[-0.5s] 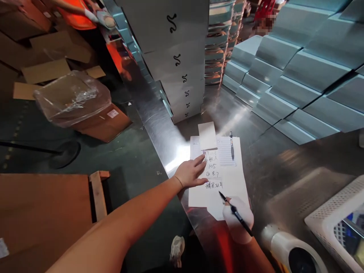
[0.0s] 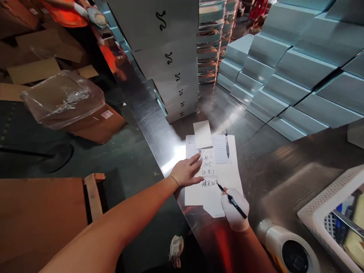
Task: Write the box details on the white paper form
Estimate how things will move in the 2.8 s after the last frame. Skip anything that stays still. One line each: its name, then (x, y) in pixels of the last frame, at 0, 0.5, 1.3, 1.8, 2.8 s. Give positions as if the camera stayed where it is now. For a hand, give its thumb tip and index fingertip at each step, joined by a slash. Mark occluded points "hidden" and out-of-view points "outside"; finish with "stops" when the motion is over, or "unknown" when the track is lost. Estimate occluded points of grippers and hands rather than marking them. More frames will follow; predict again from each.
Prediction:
black marker pen: (232, 201) (236, 204) (222, 206) (222, 208) (223, 209)
right hand: (226, 191)/(223, 193) (228, 194)/(224, 194) (216, 195)/(213, 202) (214, 196)/(212, 204) (218, 196)/(215, 205)

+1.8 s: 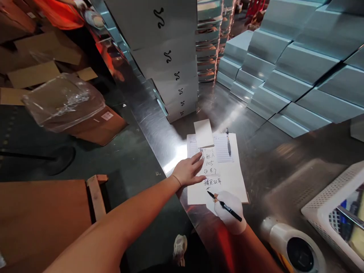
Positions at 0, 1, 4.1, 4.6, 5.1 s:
black marker pen: (225, 206) (226, 207) (238, 205) (242, 209) (227, 204)
long white paper label strip: (210, 172) (211, 173) (210, 172) (210, 171) (203, 165)
right hand: (217, 195)/(215, 202) (221, 194)/(218, 203) (232, 194)/(229, 201) (234, 196)/(230, 200) (222, 196)/(215, 191)

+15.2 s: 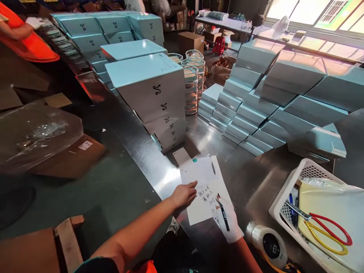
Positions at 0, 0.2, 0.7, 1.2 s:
black marker pen: (223, 213) (216, 210) (207, 189) (198, 178)
long white paper label strip: (209, 205) (205, 216) (198, 209) (200, 203)
left hand: (194, 195)/(195, 196) (192, 193)/(194, 193) (189, 185)/(190, 169) (191, 185)/(189, 167)
right hand: (217, 205)/(214, 197) (211, 204)/(207, 195) (201, 184)/(197, 183) (193, 175)/(192, 178)

